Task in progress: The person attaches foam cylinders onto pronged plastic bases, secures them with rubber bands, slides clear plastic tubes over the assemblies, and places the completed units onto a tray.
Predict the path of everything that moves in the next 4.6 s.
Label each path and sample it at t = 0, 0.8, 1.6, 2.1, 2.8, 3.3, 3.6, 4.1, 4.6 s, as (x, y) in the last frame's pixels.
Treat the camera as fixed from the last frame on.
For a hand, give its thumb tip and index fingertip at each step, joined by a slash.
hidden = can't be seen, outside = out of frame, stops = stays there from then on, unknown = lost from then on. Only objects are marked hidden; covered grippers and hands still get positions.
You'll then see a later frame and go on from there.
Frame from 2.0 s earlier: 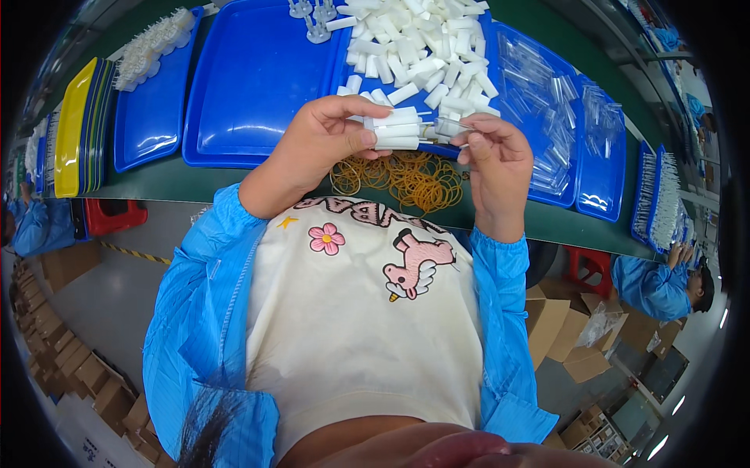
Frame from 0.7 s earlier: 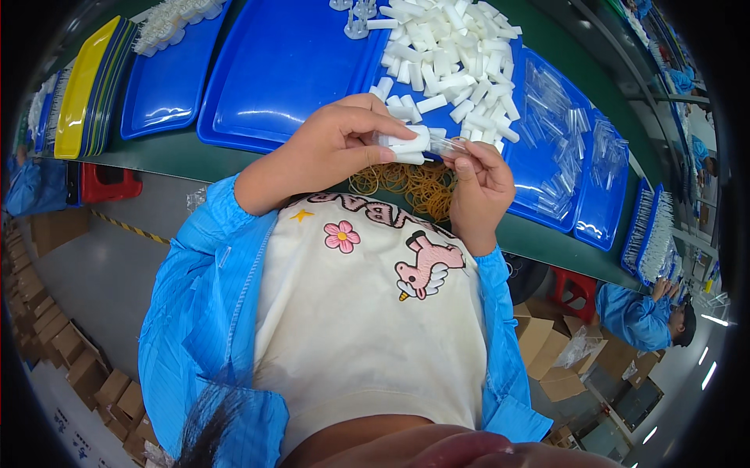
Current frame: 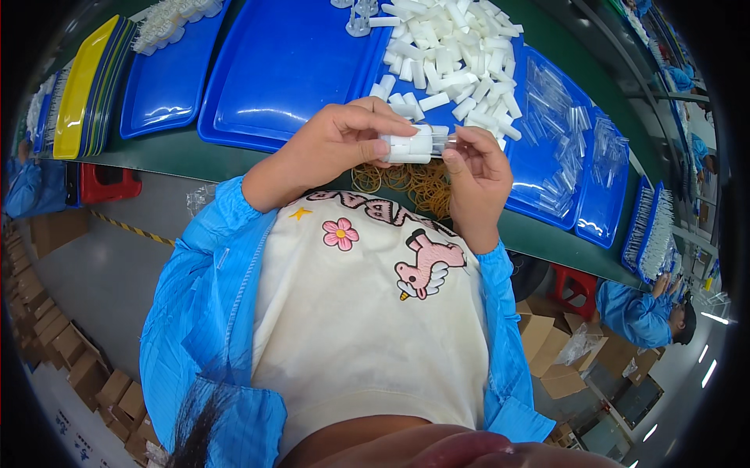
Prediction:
pronged base with white foam cylinders: (408, 144) (402, 124) (409, 133) (395, 133) (398, 138) (388, 140) (385, 134) stops
clear plastic tube: hidden hidden (518, 154) (462, 130) (442, 139) (432, 137) (424, 138) (422, 137) (417, 139)
left hand: (388, 158)/(413, 135) (384, 139)/(393, 103) (389, 146)/(404, 117) (375, 154)/(391, 122) (377, 159)/(392, 129) (369, 157)/(382, 137) (386, 140)/(386, 128) (389, 144)/(385, 134) (382, 142)/(389, 133)
right hand: (442, 156)/(452, 134) (499, 150)/(513, 123) (525, 155)/(530, 150) (476, 142)/(479, 122) (456, 153)/(460, 135) (449, 152)/(451, 135) (443, 154)/(447, 137) (436, 159)/(440, 143) (434, 157)/(439, 139)

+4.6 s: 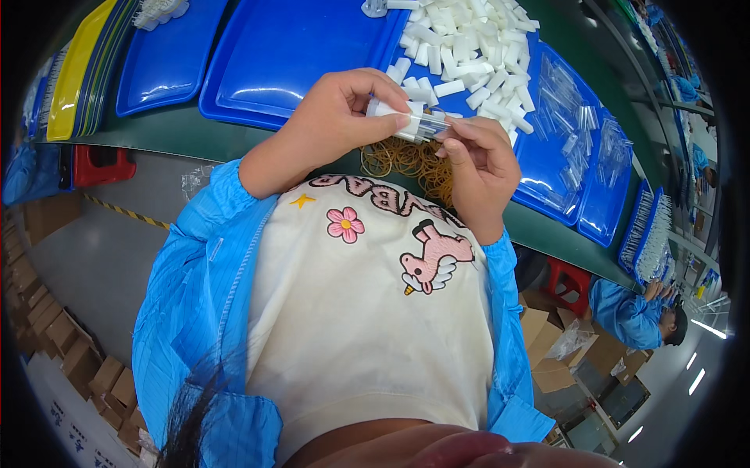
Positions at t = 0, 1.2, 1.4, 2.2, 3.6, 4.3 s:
pronged base with white foam cylinders: (398, 119) (413, 129) (416, 129) (399, 88) (413, 120) (407, 126)
clear plastic tube: hidden hidden hidden (559, 195) (456, 127) (449, 136)
left hand: (397, 124)/(405, 116) (396, 156)/(393, 128) (391, 156)/(390, 128) (372, 84)/(384, 64) (393, 139)/(409, 107) (387, 137)/(411, 116)
right hand: (450, 143)/(456, 126) (415, 142)/(445, 117) (418, 143)/(444, 114) (549, 194)/(555, 179) (466, 148)/(475, 122) (451, 153)/(460, 129)

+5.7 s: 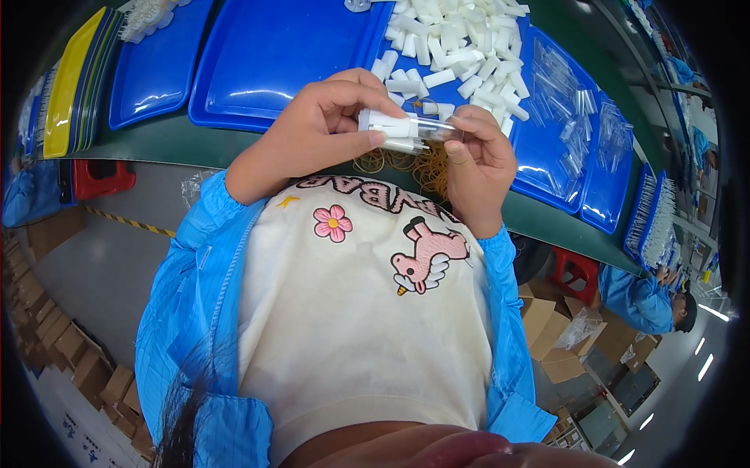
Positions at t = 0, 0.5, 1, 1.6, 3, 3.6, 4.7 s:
pronged base with white foam cylinders: (391, 131) (390, 121) (398, 118) (389, 121) (394, 114) (391, 119) (393, 121)
clear plastic tube: hidden hidden hidden hidden (463, 117) (438, 115) (432, 114)
left hand: (375, 142)/(401, 121) (378, 133)/(401, 112) (376, 141)/(389, 110) (377, 161)/(375, 113) (374, 135)/(380, 101) (378, 144)/(394, 106) (379, 143)/(400, 110)
right hand: (444, 145)/(455, 123) (442, 139)/(447, 114) (445, 130)/(451, 103) (392, 138)/(421, 103) (488, 129)/(489, 107) (461, 133)/(462, 111) (450, 121)/(453, 101)

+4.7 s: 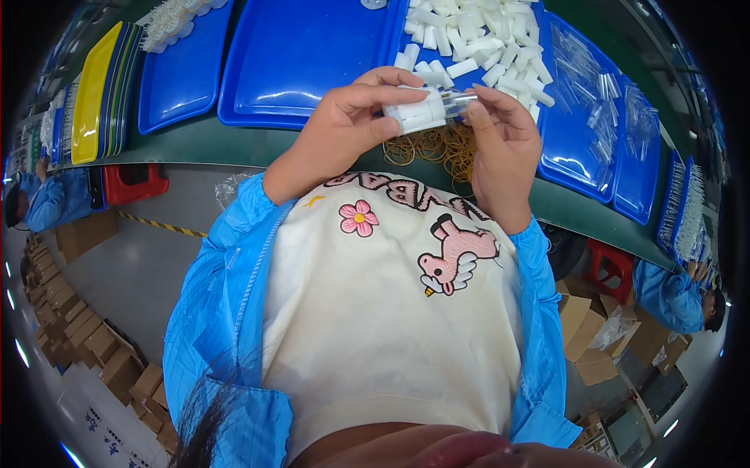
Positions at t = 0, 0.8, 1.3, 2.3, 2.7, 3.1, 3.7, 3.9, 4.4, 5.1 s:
pronged base with white foam cylinders: (416, 111) (417, 112) (361, 63) (423, 101) (432, 95) (430, 97) (422, 99) (420, 102) (418, 110) (410, 119)
clear plastic tube: (455, 103) (429, 109) hidden hidden hidden hidden hidden hidden hidden hidden
clear plastic tube: hidden hidden hidden (565, 159) (559, 134) (518, 117) (480, 108) (472, 110) (459, 114) (446, 121)
left hand: (404, 133)/(422, 100) (405, 138)/(414, 100) (335, 72)/(335, 33) (383, 94)/(411, 72) (397, 85)/(419, 64) (396, 87)/(418, 74) (394, 101)/(406, 84) (392, 104)/(404, 84) (394, 118)/(416, 103) (393, 122)/(416, 116)
right hand: (473, 108)/(475, 89) (422, 123)/(448, 99) (574, 127)/(593, 114) (566, 152)/(570, 148) (560, 139)/(563, 123) (531, 132)/(539, 110) (495, 122)/(503, 95) (487, 129)/(496, 101) (478, 131)/(491, 106) (464, 136)/(474, 113)

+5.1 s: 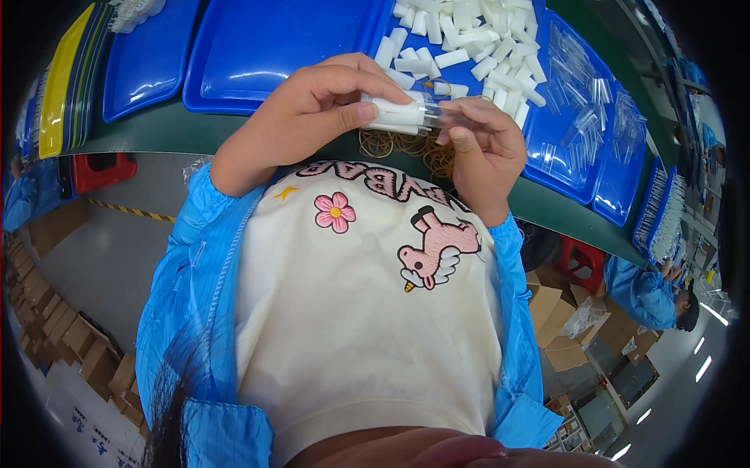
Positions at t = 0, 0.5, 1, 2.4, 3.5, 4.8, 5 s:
pronged base with white foam cylinders: (395, 112) (393, 104) (383, 103) (292, 110) (380, 111) (334, 170) (332, 154)
clear plastic tube: (434, 115) (427, 101) (413, 98) hidden hidden hidden hidden
left hand: (376, 114)/(402, 108) (377, 110)/(403, 96) (367, 143)/(379, 91) (332, 141)/(333, 99) (410, 154)/(417, 126) (344, 187)/(325, 163) (341, 164)/(334, 119)
right hand: (451, 132)/(464, 110) (446, 120)/(457, 94) (405, 122)/(443, 78) (472, 121)/(475, 96) (441, 123)/(444, 115) (362, 174)/(352, 120) (336, 172)/(339, 120)

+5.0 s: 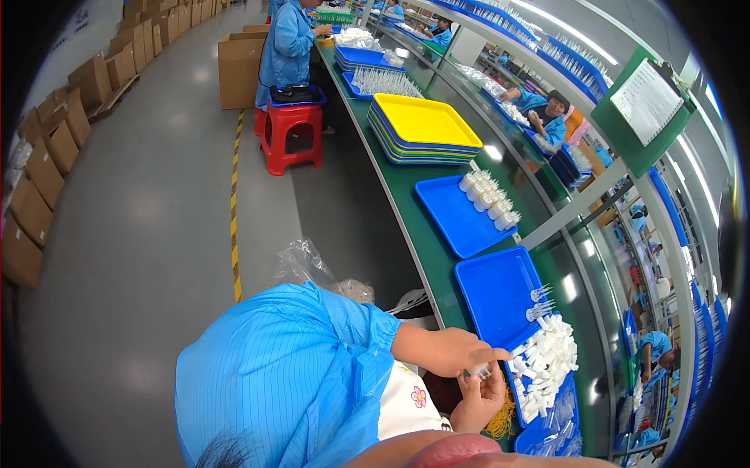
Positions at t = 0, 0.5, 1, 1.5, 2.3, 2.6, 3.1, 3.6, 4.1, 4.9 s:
pronged base with white foam cylinders: (477, 369) (483, 387) (493, 404) (492, 404) (496, 406) (497, 397) (488, 396) (489, 393) (484, 393) (487, 386)
yellow rubber band: hidden hidden (501, 409) (502, 409) (504, 410) (506, 399) (496, 392) (496, 392) (488, 389) (490, 383)
left hand: (466, 377)/(508, 356) (472, 400)/(497, 388) (478, 409)/(501, 390) (475, 411)/(509, 388) (475, 415)/(502, 398) (477, 410)/(500, 394) (466, 417)/(494, 398) (465, 418)/(502, 389) (466, 415)/(503, 384) (466, 407)/(496, 370)
right hand: (475, 376)/(491, 360) (486, 397)/(497, 388) (514, 404)/(511, 402) (510, 407)/(509, 405) (512, 415)/(519, 407) (508, 408)/(519, 400) (493, 400)/(510, 393) (502, 401)/(511, 390) (495, 400)/(505, 389) (484, 390)/(502, 378)

